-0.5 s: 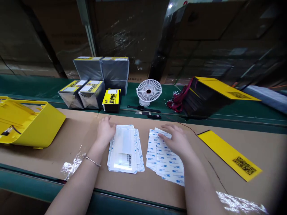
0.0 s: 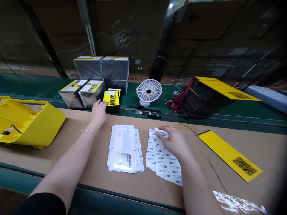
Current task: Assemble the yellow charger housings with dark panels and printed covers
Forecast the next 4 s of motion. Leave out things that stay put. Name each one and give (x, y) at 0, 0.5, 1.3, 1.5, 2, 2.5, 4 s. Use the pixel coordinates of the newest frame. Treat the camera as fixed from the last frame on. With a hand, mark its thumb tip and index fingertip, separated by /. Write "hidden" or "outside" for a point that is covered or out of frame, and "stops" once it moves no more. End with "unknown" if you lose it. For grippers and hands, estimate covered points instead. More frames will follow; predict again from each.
yellow printed cover panel with white back: (111, 99) (123, 131) (133, 120) (138, 134) (135, 136) (135, 138) (125, 145)
white 3M backing sheet: hidden hidden (132, 120) (138, 133) (135, 136) (134, 138) (171, 167)
left hand: (107, 111)/(109, 103) (132, 134)/(132, 120) (120, 110)/(122, 107) (129, 116)/(128, 114) (124, 115)/(123, 117) (121, 117)/(121, 120) (120, 126)/(118, 125)
right hand: (157, 132)/(157, 129) (139, 139)/(138, 129) (147, 134)/(145, 122) (145, 135)/(141, 128) (141, 138)/(138, 130) (141, 139)/(138, 132) (160, 128)/(156, 126)

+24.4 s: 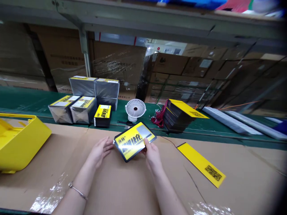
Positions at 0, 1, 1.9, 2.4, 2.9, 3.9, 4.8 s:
stack of yellow printed cover panels: (135, 141) (120, 141) (124, 134) (123, 134) (124, 133) (126, 133) (122, 134)
left hand: (108, 136)/(109, 137) (115, 147)/(123, 143) (119, 157)/(120, 140) (115, 154)/(118, 137) (112, 152)/(115, 135) (110, 138)/(113, 134) (116, 146)/(115, 134)
right hand: (144, 138)/(141, 140) (123, 149)/(125, 141) (139, 140)/(137, 136) (141, 140)/(139, 135) (145, 140)/(144, 136) (148, 139)/(148, 135) (143, 140)/(142, 137)

